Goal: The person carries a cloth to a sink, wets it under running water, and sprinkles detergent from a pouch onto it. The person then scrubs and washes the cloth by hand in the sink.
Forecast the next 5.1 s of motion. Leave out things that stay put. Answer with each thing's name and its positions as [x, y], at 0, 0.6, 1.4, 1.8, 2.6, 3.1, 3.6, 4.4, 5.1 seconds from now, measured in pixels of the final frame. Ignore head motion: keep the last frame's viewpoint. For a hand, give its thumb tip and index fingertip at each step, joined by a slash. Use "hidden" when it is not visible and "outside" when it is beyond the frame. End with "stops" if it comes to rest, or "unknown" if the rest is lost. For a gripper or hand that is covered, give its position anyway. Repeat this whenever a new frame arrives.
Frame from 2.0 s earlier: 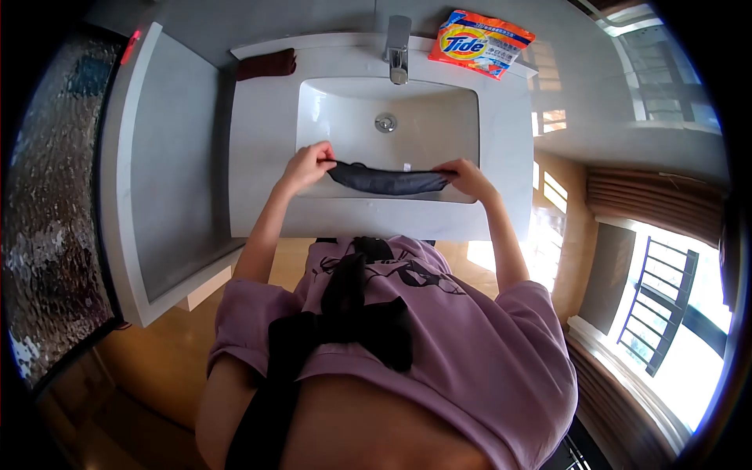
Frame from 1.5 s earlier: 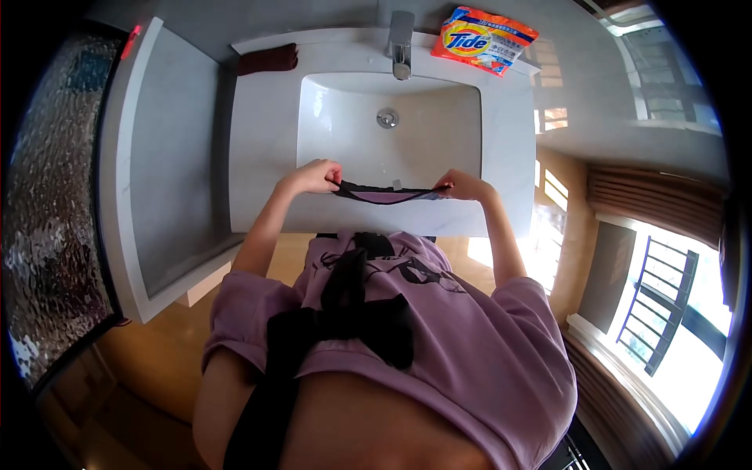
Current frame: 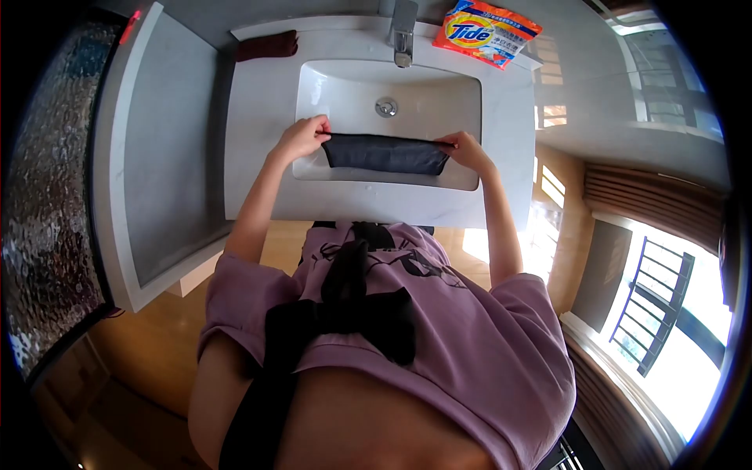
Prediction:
purple and grey cloth: [385, 154] [385, 115] [390, 119] stops
orange Tide detergent pouch: [486, 33] [486, 33] [486, 33] [470, 30] [457, 122] [428, 101] [424, 96] [411, 90] [386, 92]
left hand: [327, 138]/[324, 133] [330, 132]/[331, 130] [332, 174]/[330, 174] [304, 160]/[307, 160] [370, 150]/[363, 123] [408, 94]/[405, 88] [398, 82]/[395, 79] [372, 75]/[369, 70] [347, 77]/[347, 76]
right hand: [441, 150]/[435, 143] [432, 145]/[426, 140] [517, 47]/[544, 52] [504, 41]/[510, 39] [495, 112]/[501, 109] [463, 123]/[499, 91] [439, 134]/[445, 115] [441, 109]/[443, 102] [429, 108]/[428, 102]

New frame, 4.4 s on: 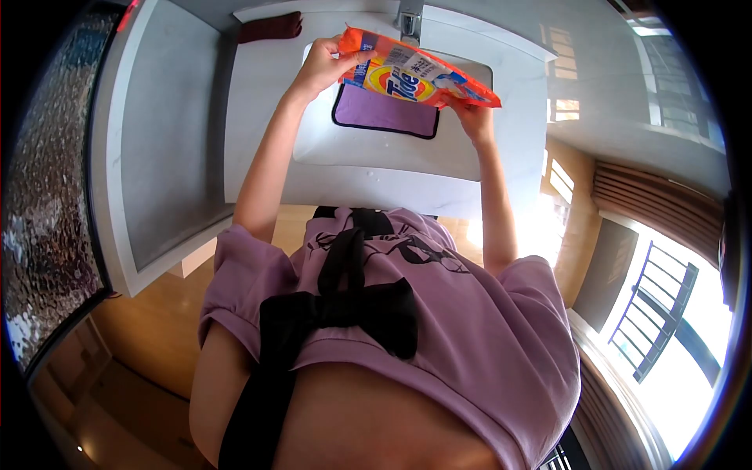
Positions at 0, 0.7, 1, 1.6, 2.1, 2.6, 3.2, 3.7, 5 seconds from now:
orange Tide detergent pouch: [414, 74] [389, 76] [385, 76] [383, 69] [382, 62] [386, 63] [409, 81] [440, 97] [476, 108]
left hand: [373, 58]/[371, 52] [347, 59]/[347, 59] [343, 57]/[340, 57] [349, 52]/[339, 50] [342, 43]/[334, 37] [346, 38]/[344, 31] [367, 56]/[375, 51] [398, 71]/[397, 69] [446, 77]/[453, 71]
right hand: [446, 95]/[448, 88] [434, 94]/[433, 87] [427, 95]/[426, 87] [426, 86]/[427, 79] [426, 83]/[425, 74] [424, 84]/[423, 75] [442, 99]/[443, 91] [467, 113]/[468, 104] [501, 139]/[504, 130]

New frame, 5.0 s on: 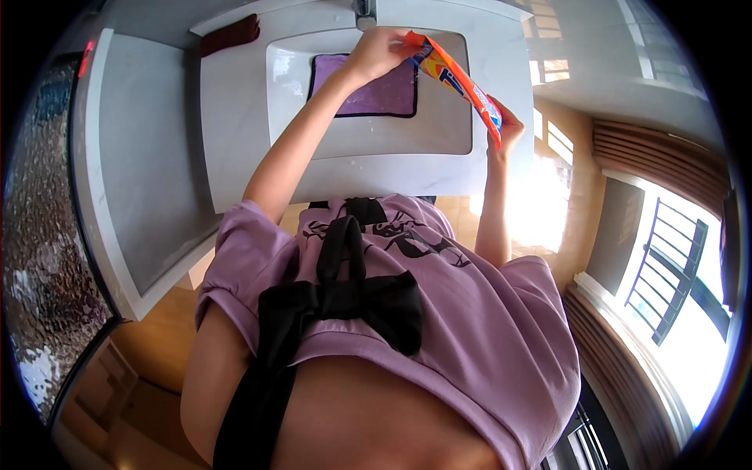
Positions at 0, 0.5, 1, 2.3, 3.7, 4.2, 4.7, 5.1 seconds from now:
orange Tide detergent pouch: [455, 79] [410, 64] [373, 48] [339, 39] [368, 53] [440, 53] [435, 44] [437, 52]
left hand: [415, 51]/[423, 44] [350, 43]/[350, 36] [318, 39]/[315, 36] [291, 47]/[284, 46] [319, 50]/[310, 49] [391, 36]/[388, 31] [392, 20]/[389, 14] [396, 28]/[393, 23]
right hand: [487, 107]/[489, 98] [446, 79]/[443, 68] [410, 58]/[412, 52] [391, 45]/[383, 40] [411, 59]/[412, 53] [471, 74]/[472, 68] [464, 65]/[466, 60] [463, 75]/[464, 70]

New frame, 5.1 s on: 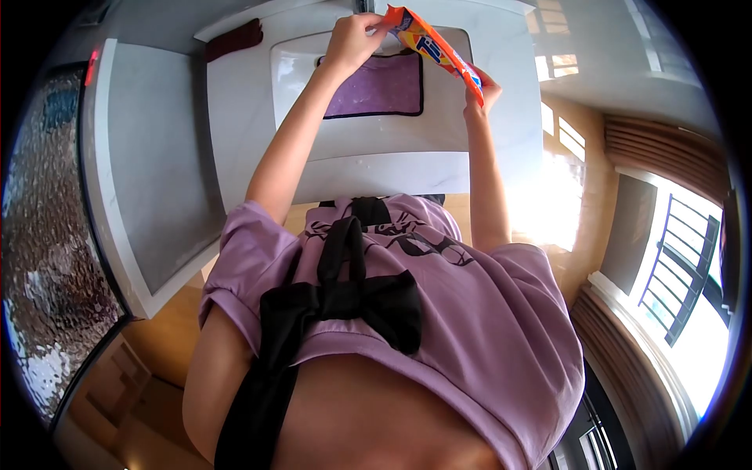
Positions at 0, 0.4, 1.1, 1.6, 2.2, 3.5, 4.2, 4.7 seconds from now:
orange Tide detergent pouch: [436, 48] [438, 50] [434, 48] [430, 46] [427, 46] [455, 76] [460, 87] [408, 84]
left hand: [391, 26]/[388, 21] [393, 28]/[391, 21] [394, 22]/[400, 15] [391, 21]/[395, 15] [388, 23]/[392, 15] [391, 53]/[394, 42] [401, 65]/[404, 56] [346, 72]/[344, 61]
right hand: [465, 71]/[466, 66] [466, 70]/[467, 66] [450, 74]/[455, 77] [446, 71]/[449, 73] [446, 71]/[453, 75] [494, 94]/[495, 88] [498, 107]/[499, 100] [453, 98]/[450, 92]

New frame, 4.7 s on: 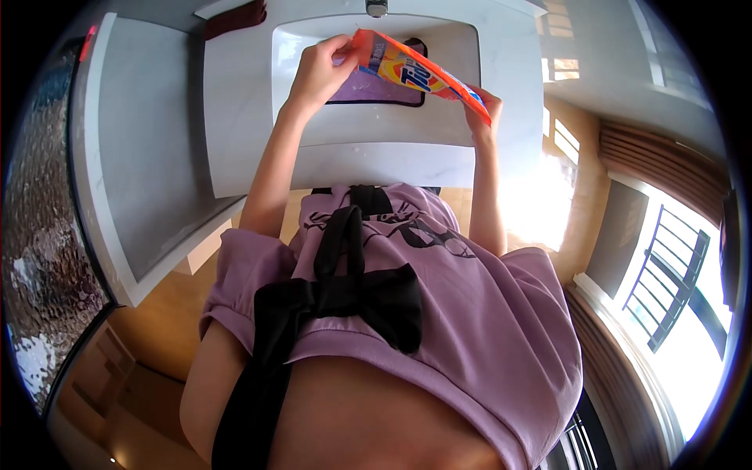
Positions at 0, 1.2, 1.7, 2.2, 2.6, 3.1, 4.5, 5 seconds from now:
orange Tide detergent pouch: [419, 74] [397, 74] [410, 78] [394, 73] [380, 67] [382, 69] [410, 60] [370, 38]
left hand: [359, 55]/[358, 44] [342, 63]/[339, 55] [355, 67]/[355, 60] [342, 65]/[340, 57] [326, 59]/[324, 51] [329, 63]/[327, 56] [347, 43]/[348, 33] [312, 27]/[310, 18]
right hand: [462, 92]/[460, 86] [443, 92]/[441, 87] [455, 97]/[453, 92] [440, 91]/[440, 85] [426, 85]/[426, 78] [426, 84]/[428, 78] [448, 78]/[446, 69] [413, 59]/[414, 52]

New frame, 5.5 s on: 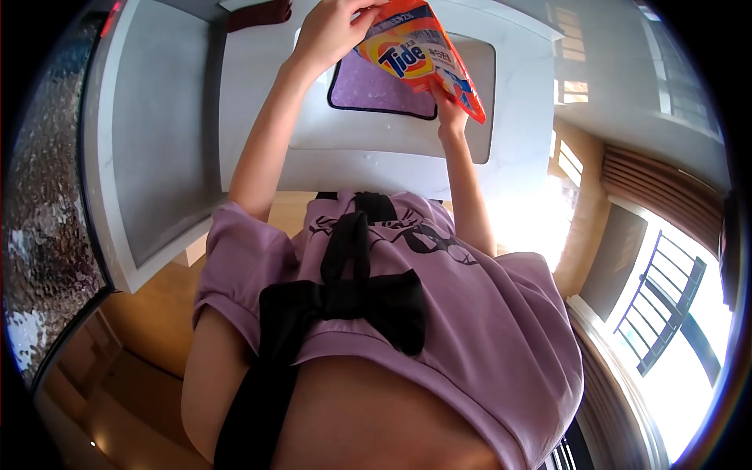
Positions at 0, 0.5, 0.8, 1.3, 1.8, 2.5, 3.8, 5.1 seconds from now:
orange Tide detergent pouch: [417, 54] [378, 47] [373, 43] [368, 40] [366, 41] [349, 49] [496, 86] [536, 16]
left hand: [372, 10]/outside [321, 20]/[320, 12] [312, 26]/[311, 16] [310, 32]/[307, 25] [306, 35]/[304, 25] [293, 46]/[290, 39] [357, 34]/[366, 25] [324, 107]/[332, 104]
right hand: [430, 82]/[441, 76] [423, 65]/[423, 61] [418, 62]/[417, 56] [411, 58]/[409, 53] [408, 56]/[408, 51] [394, 57]/[395, 52] [459, 100]/[461, 93] [511, 23]/[513, 23]

